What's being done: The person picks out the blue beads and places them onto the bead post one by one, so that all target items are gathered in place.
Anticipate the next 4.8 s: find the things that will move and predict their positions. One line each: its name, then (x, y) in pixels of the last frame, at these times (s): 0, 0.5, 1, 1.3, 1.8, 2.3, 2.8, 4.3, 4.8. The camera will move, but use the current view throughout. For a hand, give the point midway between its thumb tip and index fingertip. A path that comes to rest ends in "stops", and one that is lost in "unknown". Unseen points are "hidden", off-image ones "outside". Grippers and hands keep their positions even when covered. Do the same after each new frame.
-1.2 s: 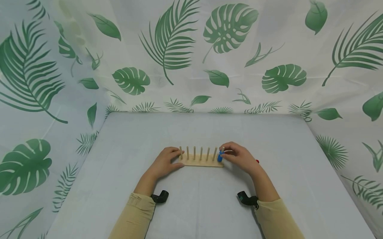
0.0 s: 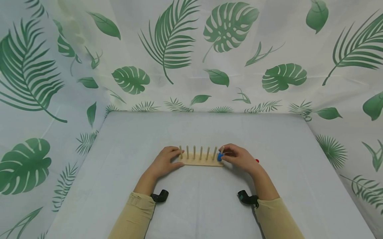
blue bead: (244, 157) (244, 157) (244, 157) (244, 157) (244, 157) (244, 155) (245, 153) (246, 151) (246, 146)
right hand: (227, 154) (244, 146) (251, 148) (251, 152) (251, 153) (250, 152) (252, 152) (251, 151) (252, 146)

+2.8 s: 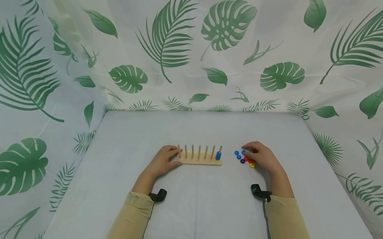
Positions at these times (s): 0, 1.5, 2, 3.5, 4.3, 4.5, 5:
blue bead: (244, 152) (244, 150) (245, 145) (226, 142) (220, 149) stops
right hand: (250, 150) (250, 150) (250, 145) (232, 142) (225, 150) stops

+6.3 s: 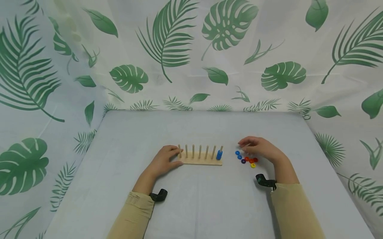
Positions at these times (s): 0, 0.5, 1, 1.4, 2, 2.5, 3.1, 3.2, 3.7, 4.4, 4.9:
blue bead: (238, 153) (238, 153) (236, 151) (236, 150) (237, 148) (237, 144) (229, 142) (228, 142) (223, 145) (221, 150) (221, 151)
right hand: (246, 146) (244, 151) (243, 150) (242, 150) (243, 149) (242, 145) (234, 143) (233, 143) (229, 145) (226, 150) (226, 151)

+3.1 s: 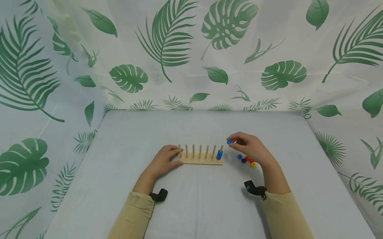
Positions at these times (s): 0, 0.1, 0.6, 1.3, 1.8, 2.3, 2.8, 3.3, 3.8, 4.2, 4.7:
blue bead: (229, 141) (228, 141) (224, 144) (221, 150) stops
right hand: (234, 143) (233, 143) (229, 145) (227, 150) (226, 151) (236, 147) (247, 151) (245, 153) stops

